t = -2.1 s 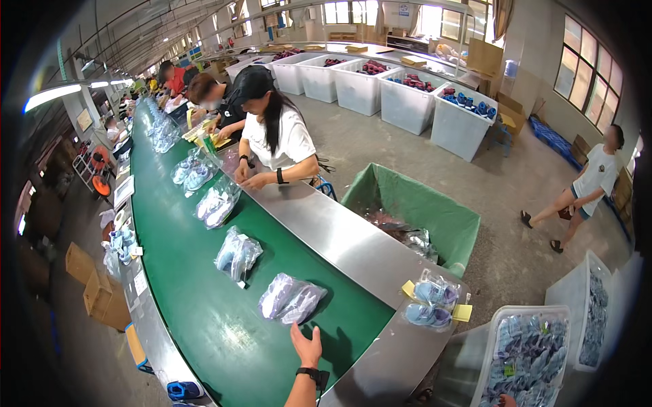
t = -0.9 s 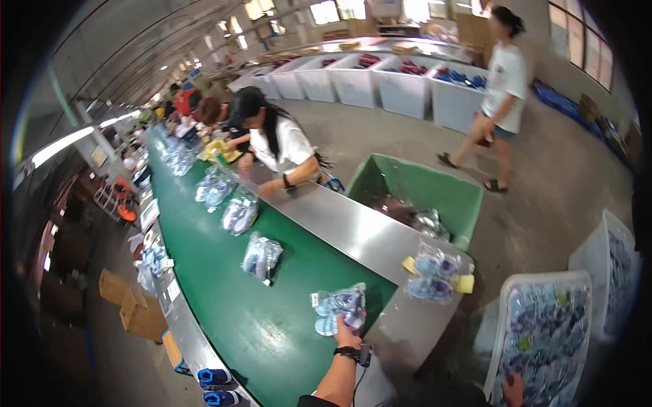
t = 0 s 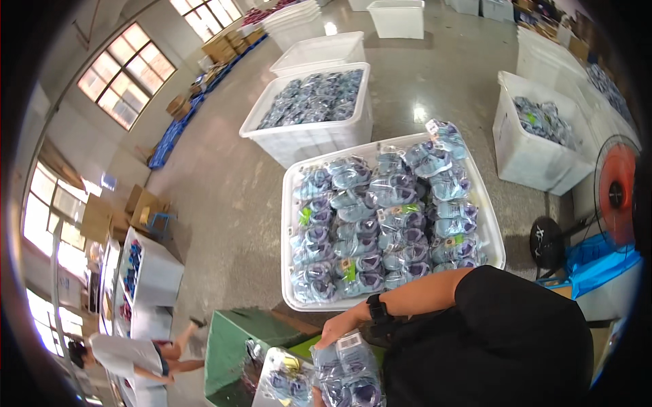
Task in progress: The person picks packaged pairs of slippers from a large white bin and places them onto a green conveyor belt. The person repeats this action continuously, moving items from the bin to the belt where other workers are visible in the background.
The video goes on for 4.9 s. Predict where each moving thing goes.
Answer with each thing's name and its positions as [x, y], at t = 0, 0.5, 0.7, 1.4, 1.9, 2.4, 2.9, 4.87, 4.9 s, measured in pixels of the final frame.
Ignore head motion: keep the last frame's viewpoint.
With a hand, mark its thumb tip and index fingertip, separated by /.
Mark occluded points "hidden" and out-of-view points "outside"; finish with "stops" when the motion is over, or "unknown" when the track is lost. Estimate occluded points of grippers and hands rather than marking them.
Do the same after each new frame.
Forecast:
bagged pair of light blue and purple shoes: [346, 374] [366, 243] [390, 164] [410, 146] stops
left hand: [316, 388]/[321, 375] [329, 360]/[338, 354] [342, 386]/[345, 381] outside outside outside unknown
right hand: [316, 346]/[332, 352] [381, 217]/[386, 221] [409, 164]/[411, 169] [418, 161]/[418, 167] [407, 188]/[409, 191] [395, 211]/[397, 213] [334, 266]/[338, 266] [339, 313]/[340, 311] [338, 315]/[339, 312]

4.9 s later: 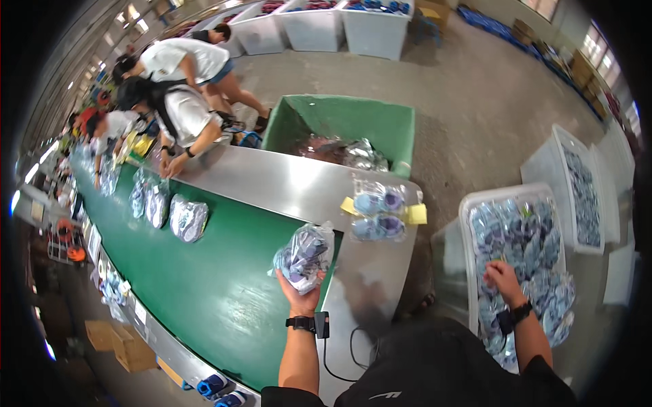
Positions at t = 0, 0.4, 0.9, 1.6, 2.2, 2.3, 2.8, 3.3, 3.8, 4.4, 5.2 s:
bagged pair of light blue and purple shoes: [305, 257] [416, 285] [507, 288] [563, 266] [562, 267] [563, 267] [563, 267] hidden hidden hidden hidden
left hand: [279, 267]/[299, 252] [359, 261]/[384, 264] [457, 248]/[462, 259] [346, 305]/[337, 305] [386, 322]/[379, 316] [383, 315]/[374, 311] [365, 301]/[358, 299] [306, 285]/[301, 286] [350, 293]/[354, 295] [344, 289]/[350, 291] [343, 291]/[348, 293]
right hand: [490, 269]/[487, 267] [483, 264]/[477, 263] [512, 256]/[501, 263] [553, 282]/[547, 282] [549, 277]/[540, 275] [548, 279]/[540, 277] [533, 284]/[529, 284] [520, 276]/[515, 279] [494, 282]/[491, 283] [485, 276]/[483, 281] [483, 287]/[481, 291]

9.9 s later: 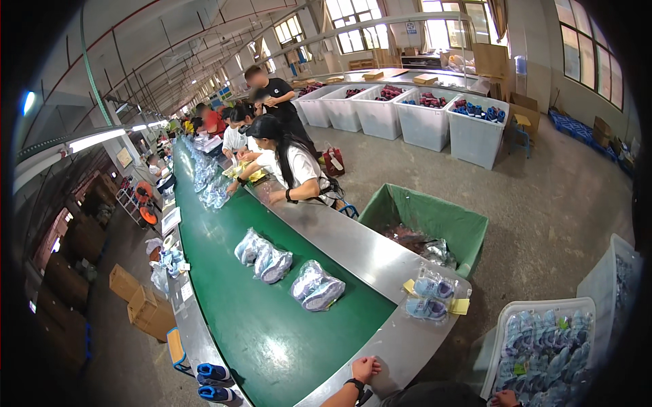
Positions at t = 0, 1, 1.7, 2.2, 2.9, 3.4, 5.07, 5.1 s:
bagged pair of light blue and purple shoes: [317, 286] [317, 286] [317, 286] [317, 286] [331, 258] [333, 273] [486, 360] [493, 359]
left hand: [373, 357]/[377, 360] [373, 357]/[376, 361] [372, 357]/[376, 362] [331, 353]/[331, 356] [322, 303]/[309, 292] [341, 315]/[326, 310] [422, 347]/[418, 322] [428, 347]/[427, 321]
right hand: [496, 393]/[493, 396] [498, 394]/[495, 396] [498, 396]/[497, 398] [503, 401]/[501, 403] outside [505, 406]/outside [505, 350]/[502, 348] [506, 346]/[502, 345]

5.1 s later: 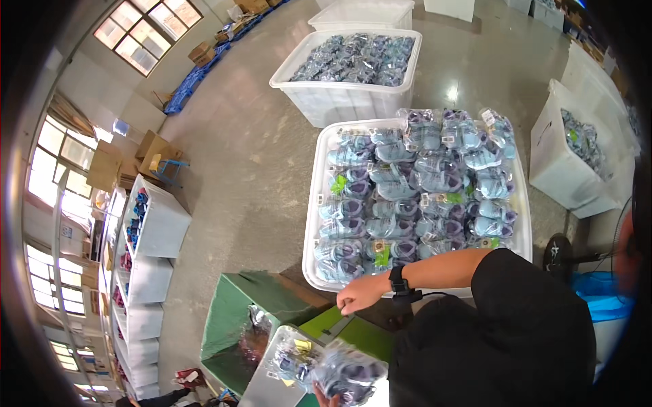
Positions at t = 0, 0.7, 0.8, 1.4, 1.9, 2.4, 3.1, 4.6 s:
bagged pair of light blue and purple shoes: [346, 374] [365, 246] [361, 225] [388, 135] stops
bagged pair of light blue and purple shoes: outside outside outside outside outside outside outside [348, 377]
left hand: [342, 385]/[318, 379] [322, 321]/[310, 312] [321, 333]/[311, 325] [358, 406]/[350, 402] outside outside outside [332, 406]/[321, 380]
right hand: [345, 313]/[346, 307] [359, 225]/[370, 225] [367, 202]/[377, 206] [392, 169]/[391, 175] [404, 171]/[405, 175] unknown

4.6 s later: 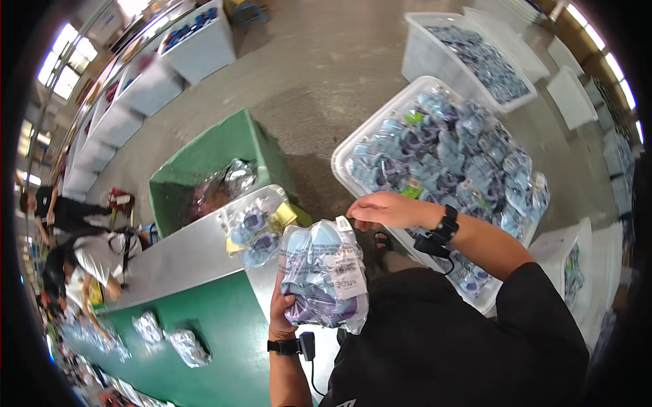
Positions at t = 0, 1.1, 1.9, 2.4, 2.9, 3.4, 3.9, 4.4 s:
bagged pair of light blue and purple shoes: [323, 275] [433, 92] [439, 97] stops
bagged pair of light blue and purple shoes: [189, 347] [189, 347] [189, 347] [189, 347] [199, 340] [226, 325] [234, 333] [280, 288]
left hand: [290, 298]/[288, 262] [288, 308]/[281, 304] [300, 335]/[293, 329] [251, 335]/[242, 334] [210, 341]/[207, 345] [243, 312]/[232, 322] [234, 343]/[233, 329] [241, 311]/[262, 291]
right hand: [356, 213]/[353, 221] [444, 104]/[440, 109] [438, 134]/[434, 138] [449, 181]/[445, 188] [448, 196]/[447, 201] [424, 189]/[423, 193] [415, 195]/[413, 199] [368, 203]/[365, 207]

